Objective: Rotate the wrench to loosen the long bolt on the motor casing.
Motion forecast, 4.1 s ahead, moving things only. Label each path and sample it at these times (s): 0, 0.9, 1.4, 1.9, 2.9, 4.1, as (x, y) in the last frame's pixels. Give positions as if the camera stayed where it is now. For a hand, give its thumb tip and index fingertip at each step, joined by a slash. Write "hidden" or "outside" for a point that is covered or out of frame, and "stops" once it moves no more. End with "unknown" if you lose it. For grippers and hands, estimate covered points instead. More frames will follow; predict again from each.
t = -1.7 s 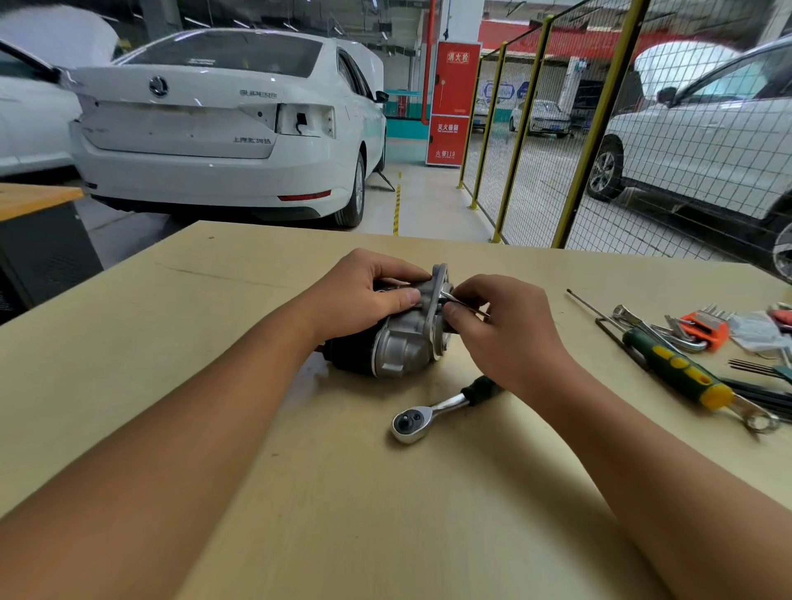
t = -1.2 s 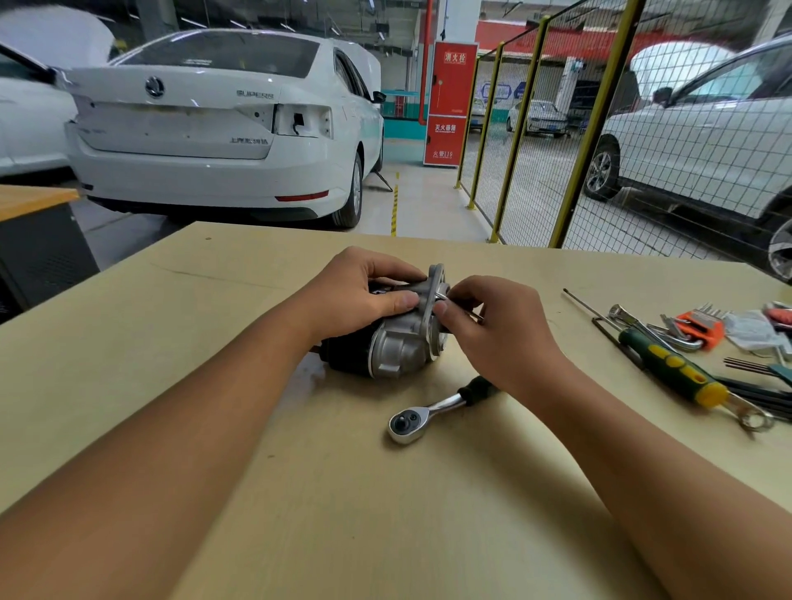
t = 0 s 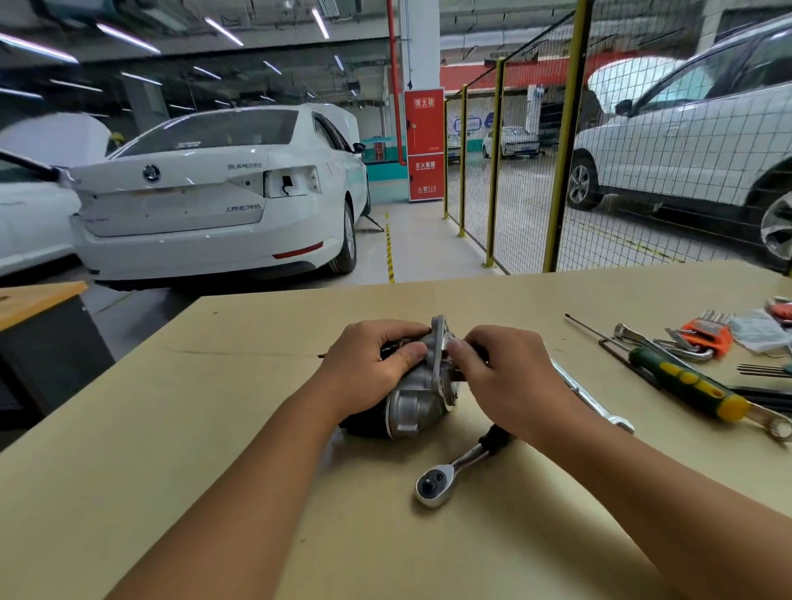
starter motor: (398, 390) (384, 357) stops
silver hex key wrench: (455, 349) (446, 314) (433, 318) (434, 316) hidden hidden
left hand: (423, 345)/(431, 322) (406, 324)/(409, 309) (401, 314)/(409, 307) (402, 322)/(407, 307) stops
right hand: (449, 340)/(464, 369) (428, 324)/(440, 339) (426, 320)/(436, 338) (424, 314)/(435, 335) (425, 316)/(433, 341) (427, 320)/(435, 341)

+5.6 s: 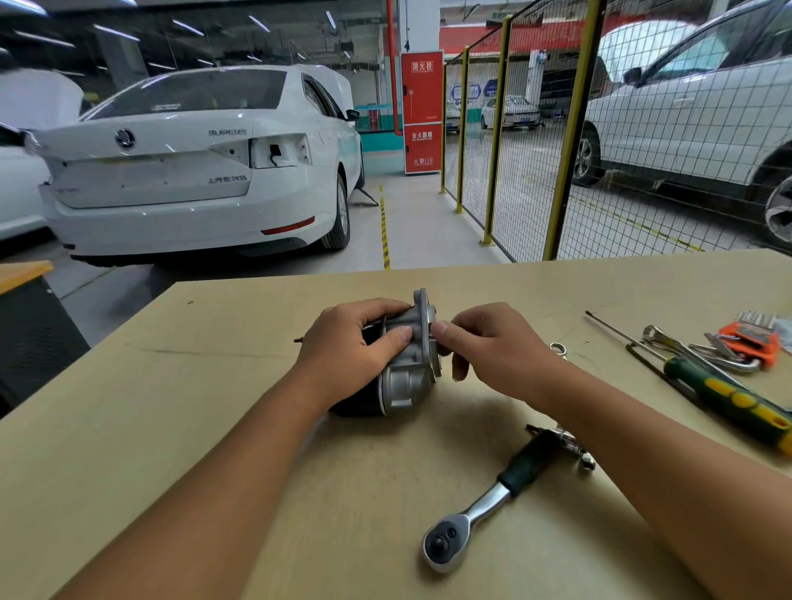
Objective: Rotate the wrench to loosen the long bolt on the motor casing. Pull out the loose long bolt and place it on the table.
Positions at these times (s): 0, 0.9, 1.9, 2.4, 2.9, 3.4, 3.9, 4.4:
starter motor: (381, 361) (381, 361) (387, 359) (392, 353) (380, 356) (360, 360) (366, 361) (360, 370)
silver hex key wrench: hidden (467, 314) (478, 351) (457, 398) (468, 394) (480, 378) (473, 370) (460, 326)
long dark bolt: hidden (440, 331) (453, 417) (436, 434) (482, 418) (478, 394) (484, 399) (485, 398)
left hand: (407, 331)/(410, 305) (408, 330)/(409, 306) (430, 374)/(416, 317) (398, 412)/(416, 309) (360, 392)/(401, 334) (331, 372)/(383, 343) (360, 402)/(395, 332) (365, 434)/(387, 332)
right hand: (432, 325)/(441, 354) (450, 326)/(455, 338) (468, 364)/(482, 374) (427, 442)/(457, 409) (466, 419)/(481, 407) (470, 394)/(483, 388) (465, 388)/(479, 382) (464, 326)/(462, 340)

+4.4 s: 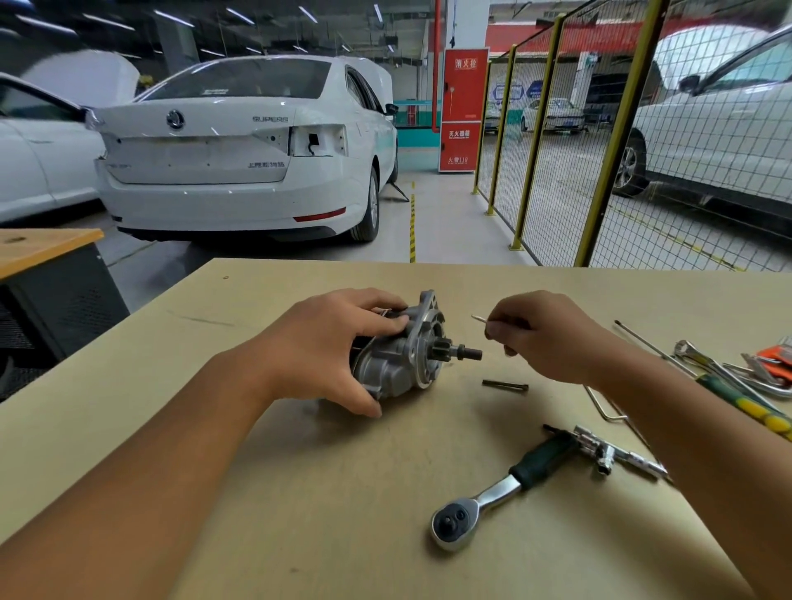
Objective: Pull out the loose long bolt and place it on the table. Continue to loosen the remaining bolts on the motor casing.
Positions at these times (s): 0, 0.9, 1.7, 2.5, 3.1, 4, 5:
starter motor: (384, 354) (390, 357) (392, 344) (393, 345) (375, 340) (385, 311) (388, 324)
silver hex key wrench: (485, 322) (450, 346) (453, 339) (451, 341) (465, 311) (409, 415) (444, 344)
long dark bolt: (505, 386) (505, 386) (505, 386) (505, 386) (505, 386) (409, 423) (490, 459)
left hand: (384, 414)/(413, 320) (399, 429)/(417, 297) (418, 395)/(398, 355) (417, 396)/(419, 307) (370, 346)/(396, 309) (418, 310)/(397, 253) (398, 326)/(383, 261)
right hand: (489, 322)/(486, 335) (455, 343)/(451, 355) (462, 340)/(461, 350) (456, 336)/(465, 342) (471, 311)/(476, 322) (419, 414)/(426, 414) (454, 340)/(459, 360)

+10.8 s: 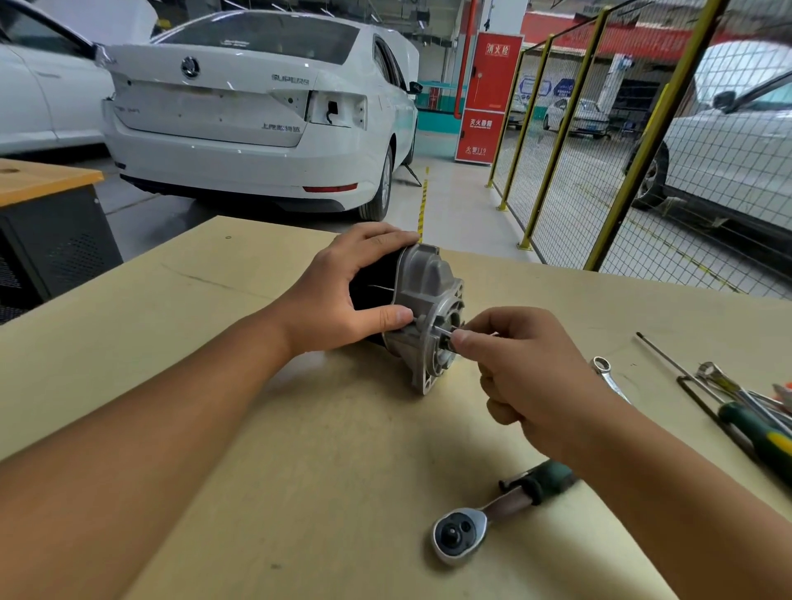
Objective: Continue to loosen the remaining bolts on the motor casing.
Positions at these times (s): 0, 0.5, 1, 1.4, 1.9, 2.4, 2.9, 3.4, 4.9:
silver hex key wrench: (448, 334) (456, 334) (507, 355) (503, 331) (497, 326) (495, 325) (497, 336) (488, 326) (483, 324)
left hand: (409, 313)/(414, 239) (440, 330)/(458, 274) (451, 333)/(451, 329) (447, 321)/(447, 323) (440, 318)/(438, 313) (442, 317)/(441, 312) (442, 321)/(439, 318) (382, 260)/(370, 217) (391, 280)/(367, 209)
right hand: (456, 334)/(461, 353) (451, 337)/(459, 341) (498, 325)/(520, 378) (506, 313)/(559, 365) (545, 294)/(517, 338) (527, 300)/(518, 335) (510, 324)/(515, 352) (498, 326)/(512, 343) (502, 319)/(525, 343)

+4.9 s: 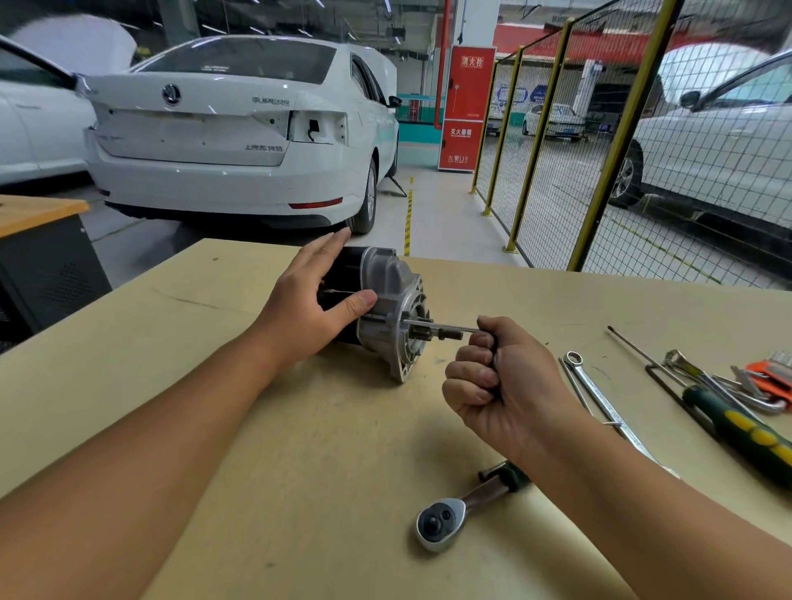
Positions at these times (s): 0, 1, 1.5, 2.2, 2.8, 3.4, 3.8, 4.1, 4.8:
starter motor: (374, 307) (371, 305) (373, 303) (381, 310) (405, 318) (401, 313) (401, 313) (401, 313) (408, 318)
silver hex key wrench: (455, 328) (458, 323) (462, 314) (476, 342) (498, 379) (497, 355) (479, 367) (462, 324) (475, 293)
left hand: (370, 292)/(344, 226) (350, 268)/(350, 230) (363, 274)/(356, 233) (394, 307)/(368, 251) (422, 317)/(386, 258) (432, 322)/(420, 277) (494, 346)/(485, 338) (476, 319)/(468, 315) (414, 327)/(397, 257)
right hand: (474, 322)/(494, 343) (477, 317)/(499, 337) (487, 294)/(452, 320) (452, 315)/(439, 340) (456, 326)/(455, 338) (456, 324)/(451, 328) (451, 335)/(447, 338) (469, 345)/(469, 344) (466, 322)/(465, 313)

